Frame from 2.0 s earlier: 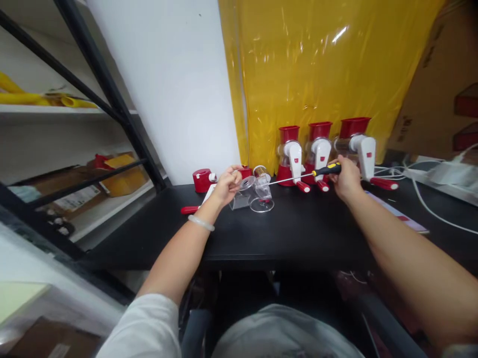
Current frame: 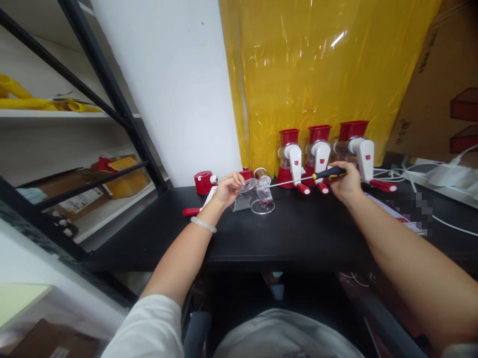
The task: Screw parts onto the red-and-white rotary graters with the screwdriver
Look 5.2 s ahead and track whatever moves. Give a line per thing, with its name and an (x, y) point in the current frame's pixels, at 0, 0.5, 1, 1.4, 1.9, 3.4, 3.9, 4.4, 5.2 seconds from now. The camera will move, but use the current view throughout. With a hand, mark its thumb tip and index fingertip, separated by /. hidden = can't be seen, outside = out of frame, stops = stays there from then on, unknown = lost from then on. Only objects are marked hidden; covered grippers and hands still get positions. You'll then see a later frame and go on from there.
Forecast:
left hand: (237, 187)/(233, 185) (241, 183)/(235, 183) (252, 178)/(242, 174) (254, 178)/(243, 172) (254, 180)/(244, 173) (253, 180)/(245, 175) (254, 180)/(245, 175) (253, 179)/(244, 174) (243, 177)/(240, 173)

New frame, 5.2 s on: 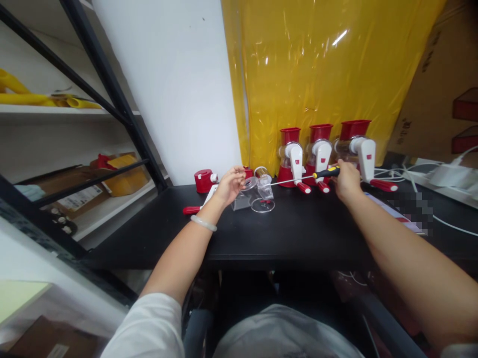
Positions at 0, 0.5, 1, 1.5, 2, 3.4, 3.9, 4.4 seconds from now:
left hand: (244, 175)/(240, 171) (233, 162)/(226, 178) (231, 168)/(228, 175) stops

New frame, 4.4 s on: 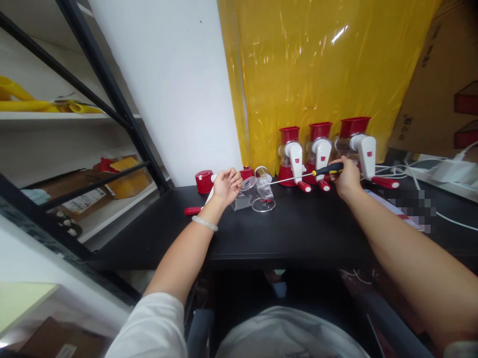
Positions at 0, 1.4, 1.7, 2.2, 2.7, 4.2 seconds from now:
right hand: (336, 154)/(337, 162) (339, 155)/(336, 164) (333, 160)/(333, 164) (345, 153)/(335, 163) (335, 163)/(336, 162) (333, 163)/(335, 164)

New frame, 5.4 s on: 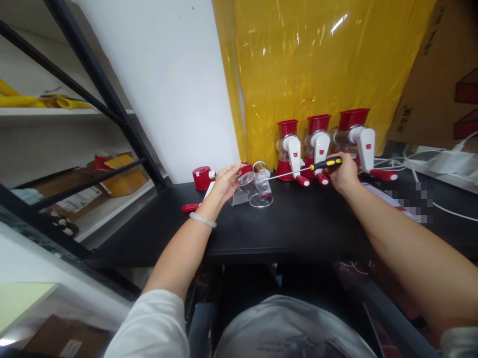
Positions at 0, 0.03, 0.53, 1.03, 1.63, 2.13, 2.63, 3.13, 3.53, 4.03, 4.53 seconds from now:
left hand: (244, 164)/(241, 165) (244, 164)/(241, 166) (250, 166)/(247, 169) (253, 183)/(251, 174) (253, 181)/(251, 175) stops

